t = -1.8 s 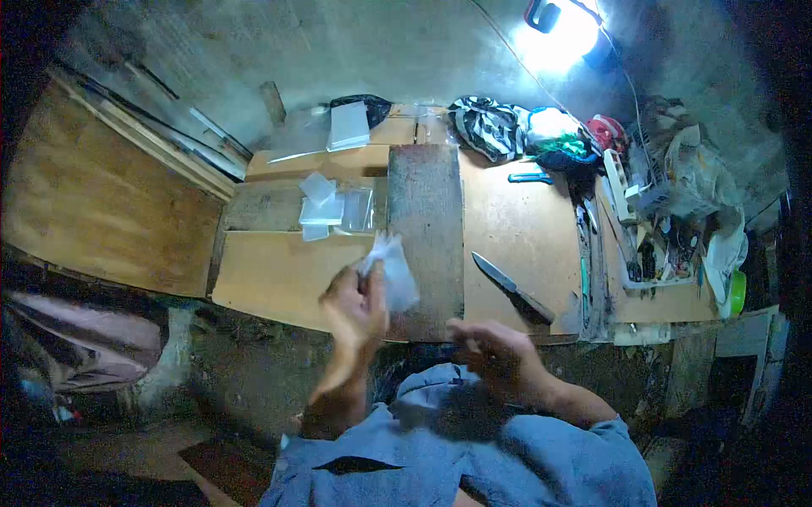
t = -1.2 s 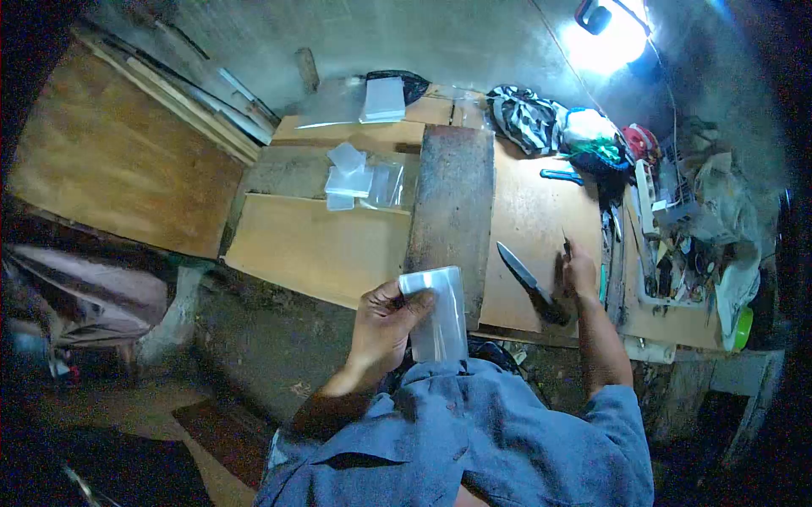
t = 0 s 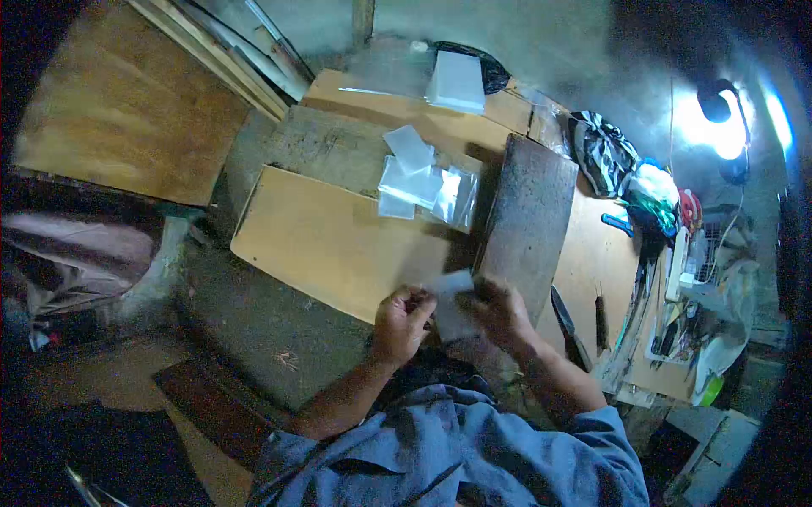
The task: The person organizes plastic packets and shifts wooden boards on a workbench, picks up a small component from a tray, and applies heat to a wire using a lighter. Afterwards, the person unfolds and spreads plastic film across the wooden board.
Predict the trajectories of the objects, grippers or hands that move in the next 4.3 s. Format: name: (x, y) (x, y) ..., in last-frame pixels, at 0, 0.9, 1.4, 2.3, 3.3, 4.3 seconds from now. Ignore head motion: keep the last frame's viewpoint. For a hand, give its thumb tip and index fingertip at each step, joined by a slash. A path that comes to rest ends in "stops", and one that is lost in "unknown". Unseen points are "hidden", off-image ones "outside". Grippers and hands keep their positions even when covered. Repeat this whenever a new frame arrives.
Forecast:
stack of translucent plastic packets: (453, 305) hidden hidden (368, 220) (365, 229) (360, 243)
left hand: (431, 300)/(433, 293) (395, 186)/(384, 155) (405, 182)/(395, 150) (396, 173)/(385, 143) (363, 242)/(372, 240) (359, 243)/(366, 237)
right hand: (468, 295)/(465, 285) (415, 154)/(428, 141) (406, 156)/(427, 143) (409, 145)/(417, 141) (381, 237)/(388, 228) (406, 232)/(415, 216)

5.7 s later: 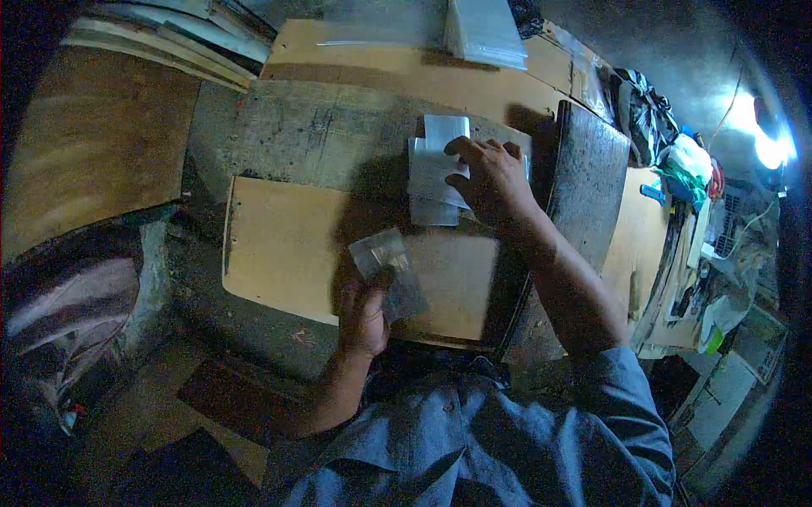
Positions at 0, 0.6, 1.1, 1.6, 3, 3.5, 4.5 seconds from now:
stack of translucent plastic packets: (390, 273) (389, 270) (393, 243) (397, 254) (395, 277) (405, 252) (423, 238)
left hand: (384, 273)/(385, 254) (389, 273)/(385, 252) (389, 246)/(390, 222) (397, 263)/(399, 246) (397, 280)/(392, 250) (403, 253)/(399, 231) (422, 234)/(417, 212)
right hand: (455, 179)/(458, 157) (445, 176)/(453, 166) (439, 193)/(446, 186) (436, 260)/(441, 227) (453, 171)/(452, 126) (458, 188)/(460, 140) (447, 176)/(459, 147)

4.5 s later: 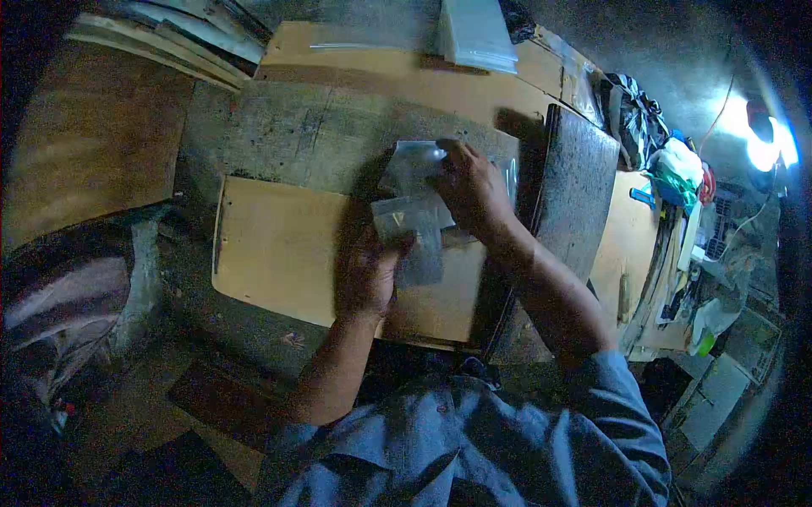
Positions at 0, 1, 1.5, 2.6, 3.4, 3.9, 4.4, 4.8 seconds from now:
stack of translucent plastic packets: (410, 238) (417, 229) (392, 225) (438, 311) (554, 346) (589, 360) (580, 379) (567, 373)
pile of translucent plastic packets: (416, 171) (415, 170) (405, 181) (480, 290) hidden hidden hidden hidden
left hand: (409, 234)/(404, 213) (417, 224)/(416, 204) (387, 230)/(390, 218) (432, 323)/(431, 306) (557, 357)/(558, 334) (595, 369)/(597, 353) (593, 380)/(593, 364) (563, 377)/(563, 364)
right hand: (435, 178)/(447, 149) (450, 190)/(451, 185) (445, 199)/(449, 202) (461, 290)/(454, 270) (557, 345)/(557, 325) (588, 362)/(587, 343) (581, 381)/(578, 362) (571, 385)/(571, 368)

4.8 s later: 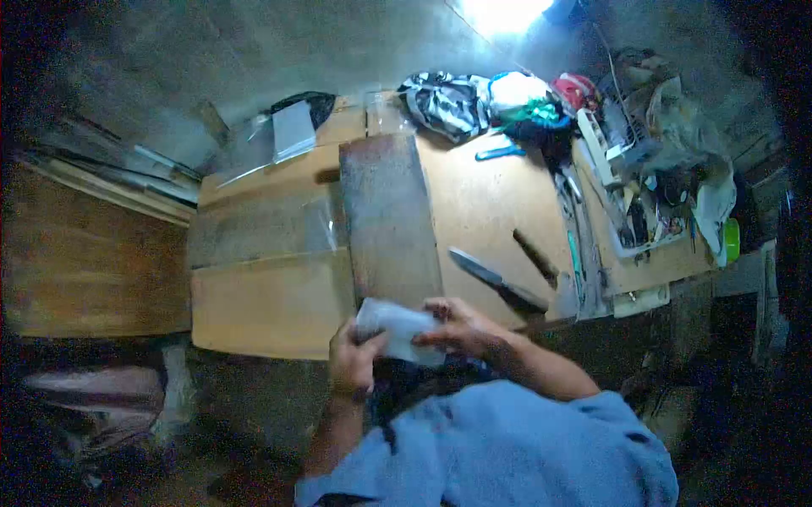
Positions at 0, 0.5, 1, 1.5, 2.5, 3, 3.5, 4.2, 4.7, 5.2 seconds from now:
stack of translucent plastic packets: (400, 331) (410, 308) (413, 342) (413, 321) (422, 332) (426, 342) (425, 347) (395, 344) (326, 374) (297, 386)
left hand: (387, 332)/(382, 319) (388, 316)/(388, 297) (402, 341)/(403, 322) (400, 311)/(403, 298) (405, 323)/(410, 307) (409, 340)/(405, 334) (411, 344)/(410, 326) (394, 330)/(411, 313) (307, 362)/(325, 342) (278, 376)/(297, 357)
right hand: (418, 345)/(418, 329) (427, 310)/(429, 294) (431, 339)/(425, 320) (428, 328)/(428, 312) (430, 339)/(424, 317) (449, 347)/(446, 329) (448, 337)/(446, 315) (406, 354)/(402, 335) (370, 301)/(368, 280) (325, 260)/(310, 232)

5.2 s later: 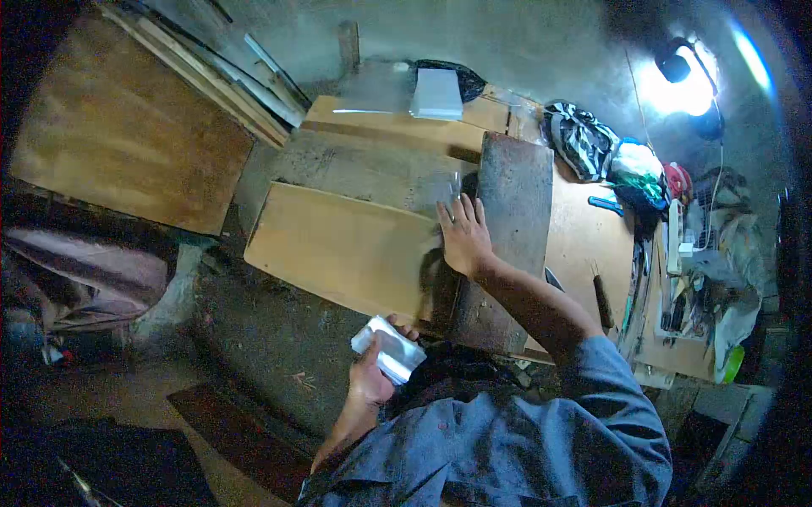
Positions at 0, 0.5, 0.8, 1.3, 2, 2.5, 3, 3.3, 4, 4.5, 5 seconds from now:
stack of translucent plastic packets: (388, 350) (383, 334) (382, 329) (382, 323) stops
clear plastic sleeve: (445, 191) (445, 191) (445, 191) (445, 191) (445, 191) (445, 191) (439, 200) (438, 204) (428, 208) (427, 209) (424, 201)
left hand: (376, 334)/(394, 319) (372, 319)/(392, 306) (369, 314)/(390, 302) (371, 309)/(391, 296) stops
right hand: (450, 234)/(446, 202) (445, 220)/(441, 194) (444, 216)/(440, 198) (439, 223)/(441, 174) (446, 209)/(454, 179) (440, 207)/(449, 168) (451, 218)/(439, 180) (449, 220)/(439, 189) (443, 222)/(441, 200) (438, 228)/(440, 205) (443, 206)/(432, 192)

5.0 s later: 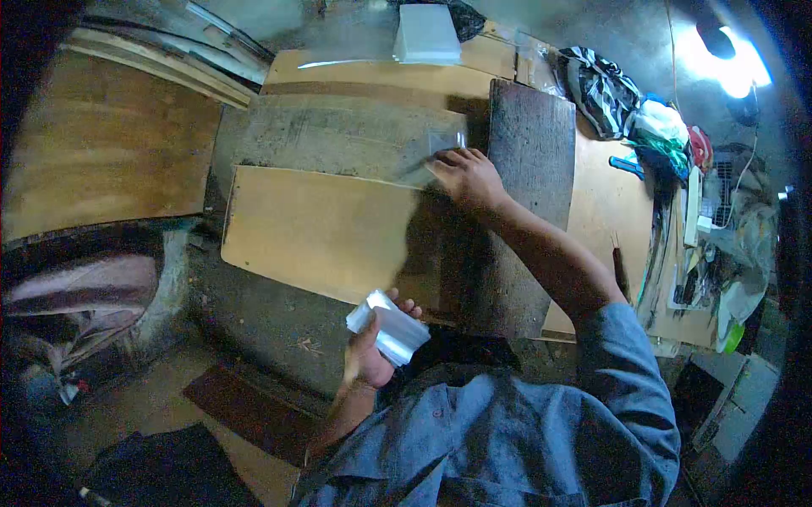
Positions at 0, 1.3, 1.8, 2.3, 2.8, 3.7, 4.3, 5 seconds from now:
stack of translucent plastic packets: (388, 327) (434, 307) (482, 327) (497, 325) (484, 315) (401, 313) (407, 311) (403, 302)
clear plastic sleeve: (422, 167) (472, 289) (528, 333) (541, 346) hidden hidden hidden hidden
clear plastic sleeve: (447, 142) (447, 142) (447, 142) (447, 142) (447, 142) (447, 142) (447, 142) (437, 180)
left hand: (373, 315)/(394, 293) (423, 296)/(446, 273) (479, 313)/(489, 294) (489, 307)/(499, 292) (491, 311)/(494, 293) (393, 303)/(400, 286) (401, 300)/(410, 285) (399, 291)/(405, 274)
right hand: (447, 175)/(432, 158) (481, 328)/(464, 314) (521, 307)/(514, 273) (527, 321)/(528, 308) (498, 337)/(515, 294) (454, 188)/(448, 169) (449, 192)/(443, 165) (454, 193)/(450, 178)

